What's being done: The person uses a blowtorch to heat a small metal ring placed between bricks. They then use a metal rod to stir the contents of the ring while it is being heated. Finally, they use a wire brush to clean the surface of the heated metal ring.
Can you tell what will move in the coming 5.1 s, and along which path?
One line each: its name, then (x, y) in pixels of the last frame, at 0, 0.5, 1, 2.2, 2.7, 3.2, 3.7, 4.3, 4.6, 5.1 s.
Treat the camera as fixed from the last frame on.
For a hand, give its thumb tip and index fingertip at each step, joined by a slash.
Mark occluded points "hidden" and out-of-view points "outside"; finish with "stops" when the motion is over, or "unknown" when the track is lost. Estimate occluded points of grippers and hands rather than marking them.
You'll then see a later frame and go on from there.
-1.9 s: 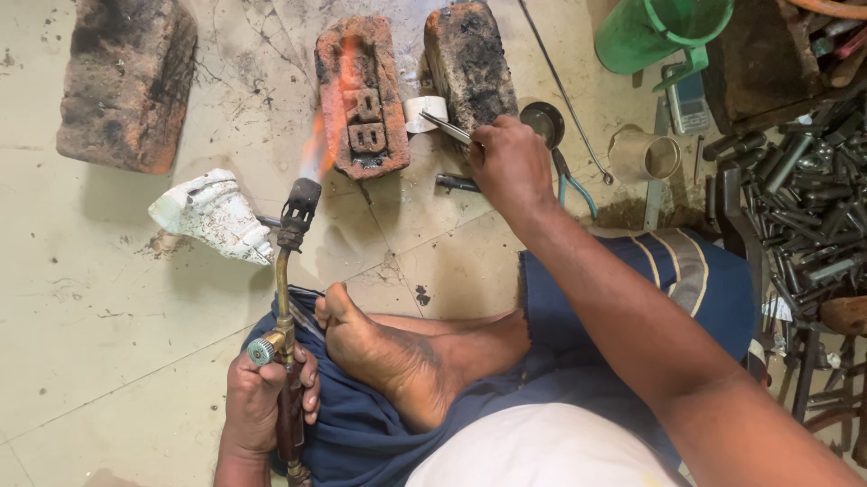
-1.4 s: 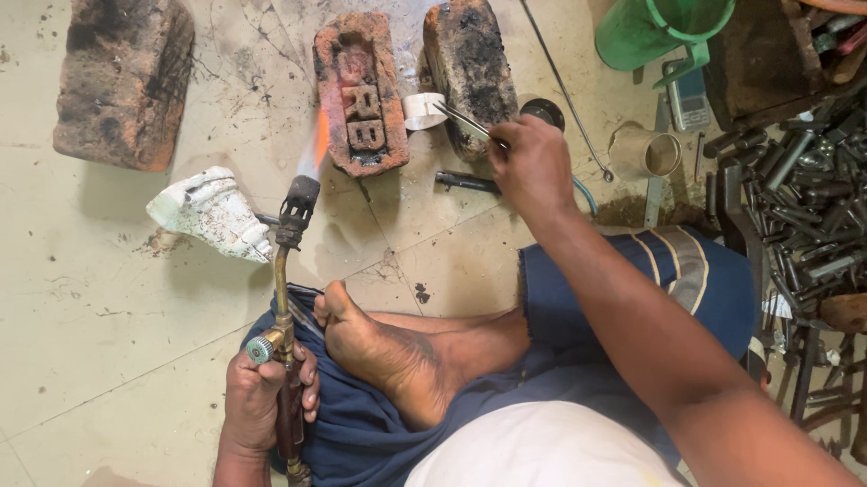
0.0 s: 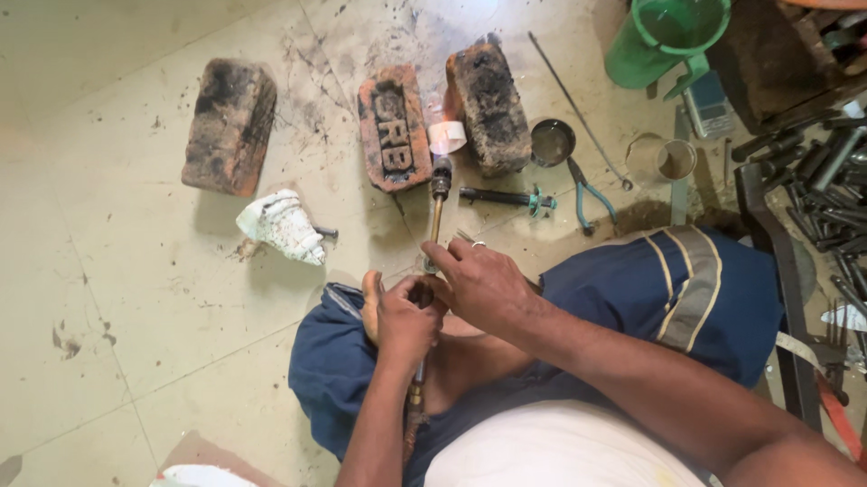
left hand: (446, 296)/(444, 293) (453, 291)/(450, 298) (450, 293)/(445, 297) (454, 301)/(442, 305) (455, 297)/(440, 304) (455, 298)/(439, 306) (455, 298)/(440, 305) (458, 293)/(445, 292) stops
right hand: (429, 287)/(431, 249) (430, 287)/(431, 248) (429, 282)/(433, 258) (430, 270)/(437, 262) (429, 273)/(436, 264) (431, 276)/(437, 266) (416, 270)/(433, 262) (468, 265)/(479, 232) (445, 290)/(441, 256) (601, 130)/(599, 116)

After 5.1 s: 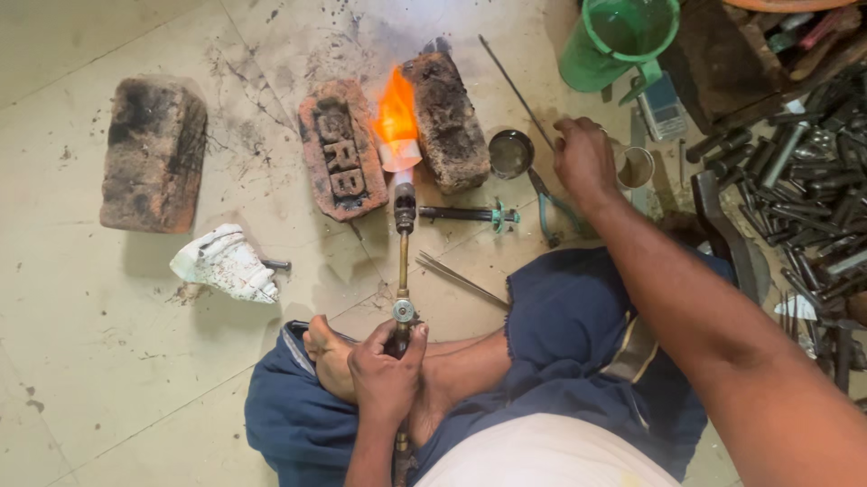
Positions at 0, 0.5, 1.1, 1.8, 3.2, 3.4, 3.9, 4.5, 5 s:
long thin metal rod with looped end: (530, 111) (529, 109) (453, 168) (308, 282) (456, 169) (418, 195) (319, 262) (317, 273) (534, 206)
right hand: (560, 138)/(557, 123) (560, 157)/(562, 142) (520, 237)/(515, 228) (404, 334)/(403, 302) (536, 232)/(513, 203) (459, 301)/(433, 278) (408, 319)/(394, 300) (404, 327)/(389, 305) (556, 235)/(547, 211)

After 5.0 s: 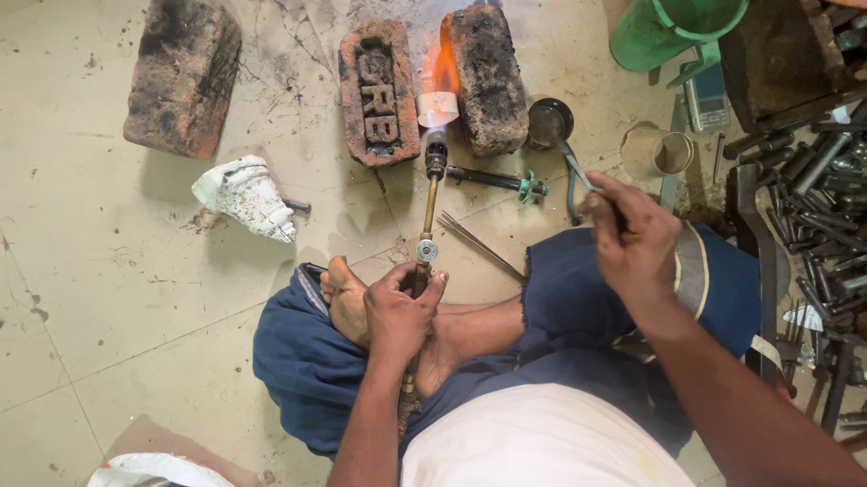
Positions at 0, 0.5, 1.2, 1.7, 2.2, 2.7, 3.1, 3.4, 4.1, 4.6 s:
long thin metal rod with looped end: (574, 165) (479, 177) (349, 192) (337, 195) (333, 198) (333, 195) (334, 190) (333, 192) (329, 194) (337, 181)
right hand: (592, 197)/(588, 171) (449, 278)/(445, 251) (427, 274)/(420, 245) (423, 262)/(417, 241) (423, 264)/(415, 241) (423, 264)/(415, 241) (423, 263)/(414, 241) (424, 261)/(415, 240) (422, 265)/(415, 243) (418, 271)/(414, 240)

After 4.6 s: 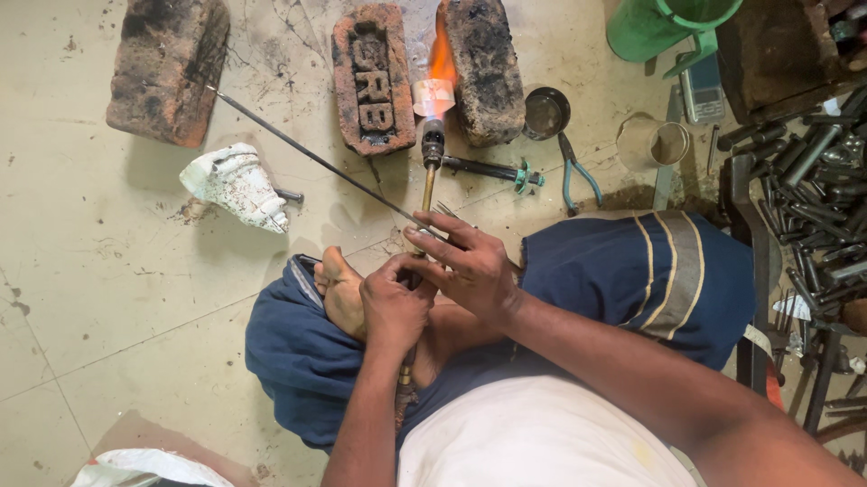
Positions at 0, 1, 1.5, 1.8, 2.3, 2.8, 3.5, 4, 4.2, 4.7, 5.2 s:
long thin metal rod with looped end: (331, 168) (331, 167) (332, 167) (334, 168) (335, 168) (330, 166) (329, 169) (325, 172) (326, 172) (437, 154) (532, 139)
left hand: (436, 267)/(428, 265) (435, 266)/(428, 263) (436, 266)/(429, 262) (438, 265)/(429, 267) (439, 264)/(430, 262) (437, 263)/(430, 257) (437, 264)/(430, 257) (435, 264)/(427, 260) (436, 264)/(428, 259) (433, 262)/(396, 227) (434, 242)/(408, 203)
right hand: (414, 262)/(410, 230) (415, 260)/(410, 230) (418, 257)/(412, 228) (419, 254)/(413, 229) (421, 254)/(413, 228) (424, 254)/(414, 228) (423, 254)/(415, 228) (424, 253)/(415, 228) (423, 253)/(415, 229) (458, 244)/(465, 212) (522, 211)/(521, 198)

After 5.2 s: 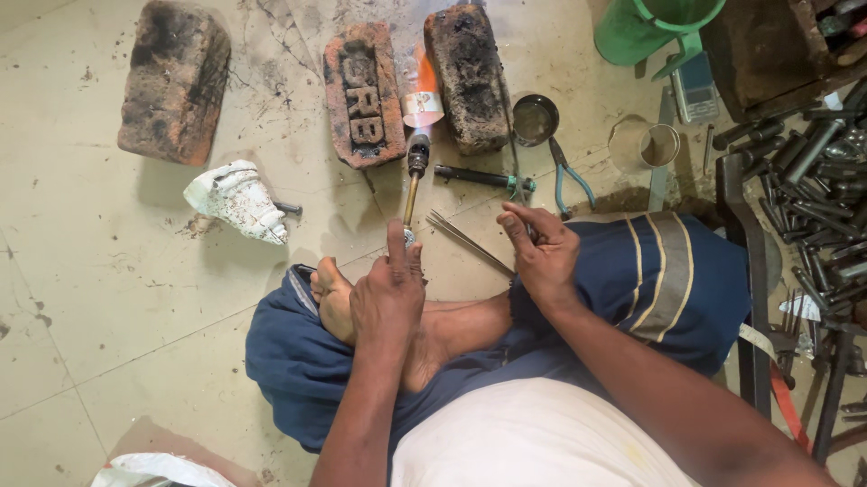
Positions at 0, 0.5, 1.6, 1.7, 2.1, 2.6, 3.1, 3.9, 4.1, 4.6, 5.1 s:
long thin metal rod with looped end: (512, 146) (501, 143) (508, 204) stops
left hand: (420, 251)/(393, 214) (409, 245)/(384, 215) (418, 249)/(375, 206) (417, 250)/(375, 203) (425, 249)/(385, 196) (415, 215)/(390, 235) (407, 215)/(395, 239) stops
right hand: (505, 217)/(506, 205) (497, 215)/(500, 203) (408, 327)/(409, 243) (401, 323)/(401, 241) (404, 298)/(395, 266) (412, 303)/(391, 267) (404, 299)/(389, 265) stops

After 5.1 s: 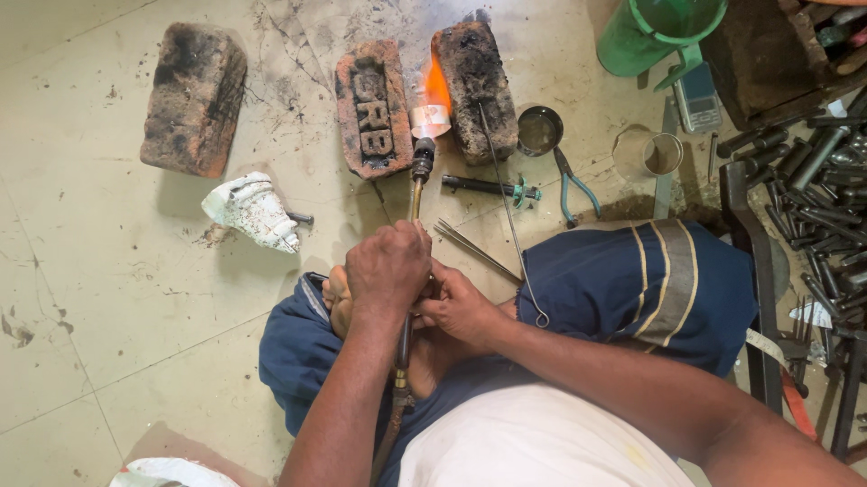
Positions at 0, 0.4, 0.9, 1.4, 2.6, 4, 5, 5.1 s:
left hand: (417, 224)/(404, 249) (418, 223)/(405, 248) (433, 229)/(391, 236) (416, 286)/(390, 269) (440, 312)/(421, 270) (437, 308)/(422, 269) stops
right hand: (410, 304)/(398, 274) (409, 302)/(399, 275) (408, 301)/(397, 272) (413, 287)/(405, 245) (459, 248)/(459, 208) (416, 270)/(403, 239) (409, 267)/(406, 238) (408, 266)/(407, 236)

